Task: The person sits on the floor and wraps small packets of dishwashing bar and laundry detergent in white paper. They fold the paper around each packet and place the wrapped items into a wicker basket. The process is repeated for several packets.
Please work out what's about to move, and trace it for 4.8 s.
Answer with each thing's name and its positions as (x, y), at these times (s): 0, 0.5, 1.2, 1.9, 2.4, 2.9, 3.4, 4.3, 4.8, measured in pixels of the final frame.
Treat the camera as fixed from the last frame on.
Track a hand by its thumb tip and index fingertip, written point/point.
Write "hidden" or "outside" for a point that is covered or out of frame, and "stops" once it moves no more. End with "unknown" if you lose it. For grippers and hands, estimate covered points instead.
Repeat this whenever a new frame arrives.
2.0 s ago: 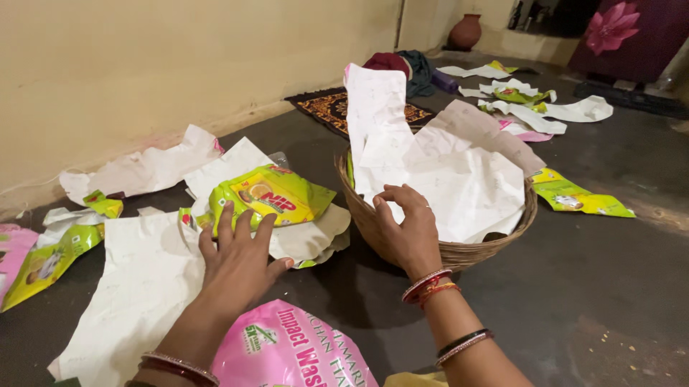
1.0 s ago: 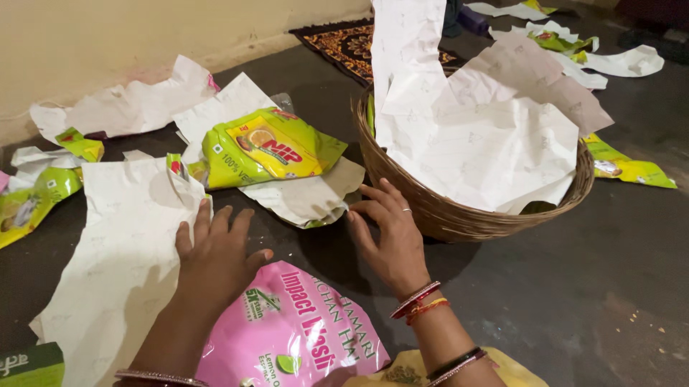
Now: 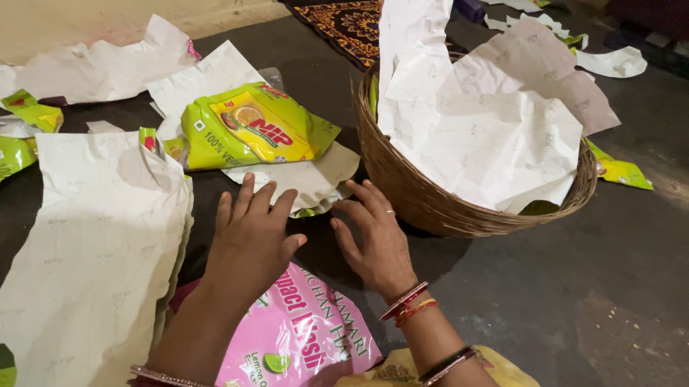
green and yellow NIP packet: (256, 128) (256, 128) (256, 128) (256, 128) (256, 128) (256, 128) (256, 128) (260, 141) (264, 153)
crumpled white paper sheets: (301, 180) (301, 180) (301, 180) (301, 180) (301, 180) (289, 184) (285, 186) (305, 190) (312, 205)
left hand: (301, 243)/(293, 188) (303, 245)/(293, 194) (302, 233)/(287, 185) (286, 222)/(265, 178) (270, 216)/(243, 170) (264, 219)/(238, 172) (262, 219)/(233, 174) (260, 218)/(232, 174) (267, 241)/(241, 189)
right hand: (335, 224)/(337, 206) (338, 211)/(342, 186) (321, 197)/(324, 174) (294, 192)/(290, 162) (293, 198)/(291, 162) (303, 202)/(304, 159) (279, 218)/(290, 174) (299, 219)/(291, 213) (289, 238)/(286, 232)

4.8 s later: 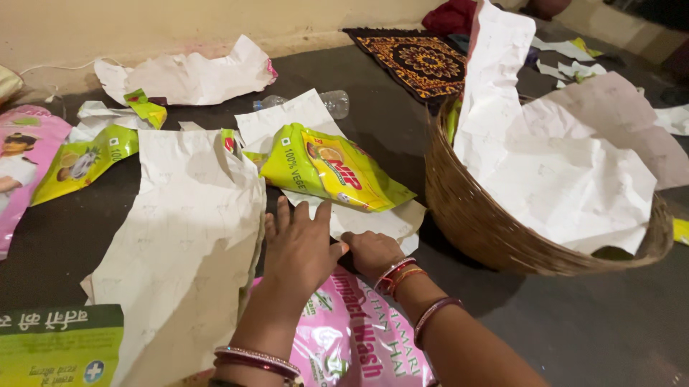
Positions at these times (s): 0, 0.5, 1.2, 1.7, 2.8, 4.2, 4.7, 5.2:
white-backed green NIP wrapper sheet: hidden hidden hidden (470, 279) (451, 269) (446, 235) (467, 210) (467, 194)
green and yellow NIP packet: (329, 170) (340, 192) (377, 211) (405, 218) (409, 218) (378, 222) stops
crumpled white paper sheets: (366, 223) (381, 256) (429, 286) (467, 313) (495, 338) outside stops
left hand: (342, 249)/(324, 200) (333, 280)/(319, 226) (344, 307)/(337, 246) (360, 294)/(355, 242) (372, 261)/(370, 248) (369, 241)/(364, 228) (376, 227)/(369, 216) (387, 220)/(374, 207)
right hand: (349, 251)/(345, 245) (350, 280)/(354, 274) (384, 298)/(372, 275) (403, 288)/(389, 266) (421, 254)/(413, 237) (495, 208)/(492, 195) (472, 233)/(479, 221) (411, 237)/(506, 205)

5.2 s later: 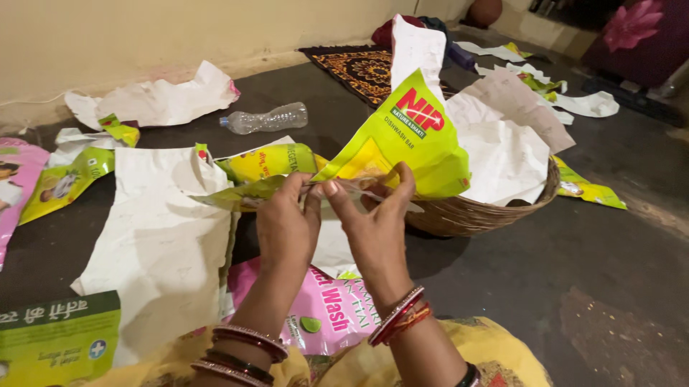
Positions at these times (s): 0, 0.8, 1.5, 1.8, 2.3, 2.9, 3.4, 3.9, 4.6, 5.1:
white-backed green NIP wrapper sheet: (371, 159) (384, 164) (364, 142) (333, 144) (321, 152) (327, 143) (351, 137) (386, 140) (407, 135) (429, 126)
left hand: (320, 185)/(311, 178) (333, 189)/(345, 172) (300, 171)/(225, 159) (270, 181)/(185, 200) (256, 190)/(188, 177) (263, 190)/(220, 166) (288, 187)/(259, 159) (311, 192)/(286, 165) (330, 192)/(310, 167) (354, 172)/(336, 147)
right hand: (329, 189)/(402, 165) (364, 171)/(434, 176) (349, 193)/(406, 146) (354, 198)/(378, 153) (368, 205)/(380, 166) (387, 199)/(387, 179) (408, 194)/(412, 177) (433, 193)/(432, 191) (452, 188)/(458, 177) (472, 182)/(479, 171)

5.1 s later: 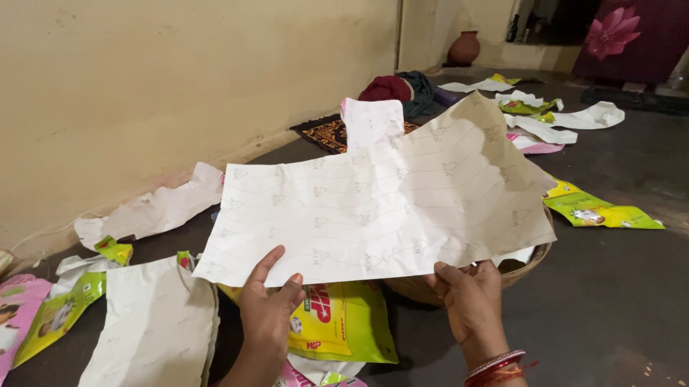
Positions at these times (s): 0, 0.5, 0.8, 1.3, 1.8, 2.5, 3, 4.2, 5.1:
white-backed green NIP wrapper sheet: (377, 210) (415, 199) (430, 194) (439, 197) (449, 192) (458, 190) (446, 207) (440, 211) (442, 211)
left hand: (302, 277)/(284, 250) (333, 257)/(316, 227) (343, 248)/(327, 218) (355, 240)/(331, 212) (363, 232)/(330, 206) (382, 225)/(358, 197) (388, 237)/(369, 210) (382, 246)/(380, 223) (381, 249)/(379, 229)
right hand: (440, 261)/(447, 245) (470, 259)/(482, 243) (480, 260)/(496, 243) (485, 258)/(498, 240) (492, 254)/(498, 245) (508, 255)/(556, 236) (501, 260)/(553, 228) (497, 268)/(546, 227) (493, 266)/(533, 222)

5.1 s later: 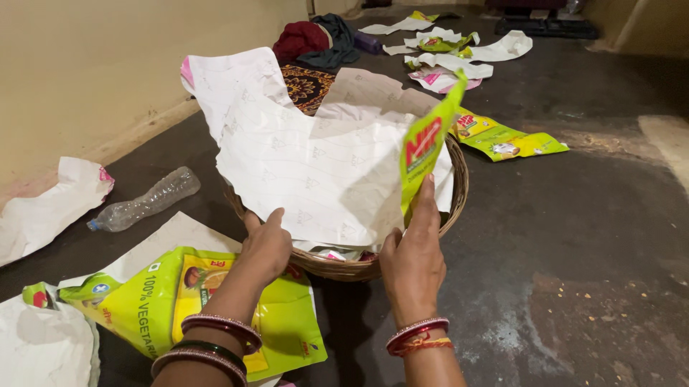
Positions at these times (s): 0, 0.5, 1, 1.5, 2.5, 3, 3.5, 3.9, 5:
left hand: (278, 232)/(278, 207) (274, 243)/(251, 183) (281, 234)/(262, 173) (275, 230)/(261, 167) (275, 237)/(277, 184) (283, 234)/(285, 196) (291, 235)/(297, 204) (321, 232)/(299, 220) (310, 228)/(292, 196)
right hand: (397, 233)/(433, 177) (393, 232)/(430, 178) (394, 233)/(430, 179) (394, 231)/(431, 178) (413, 239)/(422, 178) (414, 241)/(412, 189) (408, 243)/(397, 214) (397, 237)/(394, 229) (397, 238)/(399, 222)

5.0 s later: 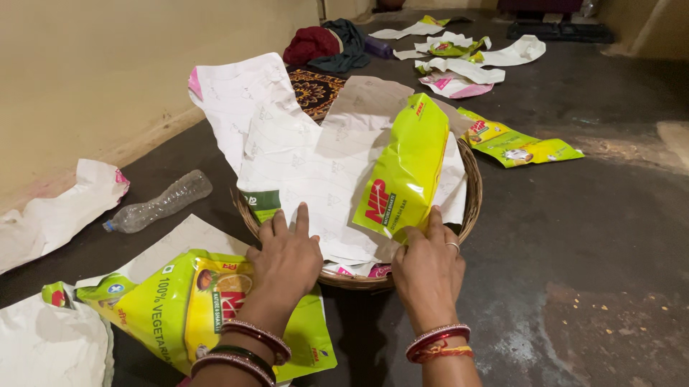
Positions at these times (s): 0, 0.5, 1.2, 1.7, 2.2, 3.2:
white-backed green NIP wrapper sheet: (339, 193) (344, 192) (349, 187) (348, 191) (353, 197) (353, 197)
left hand: (317, 237)/(300, 204) (301, 243)/(298, 196) (312, 232)/(304, 202) (296, 243)/(270, 205) (261, 255)/(229, 211) (176, 340)/(132, 298)
right hand: (404, 249)/(406, 232) (399, 250)/(404, 221) (396, 244)/(402, 212) (388, 245)/(393, 209) (372, 252)/(374, 210) (325, 272)/(314, 230)

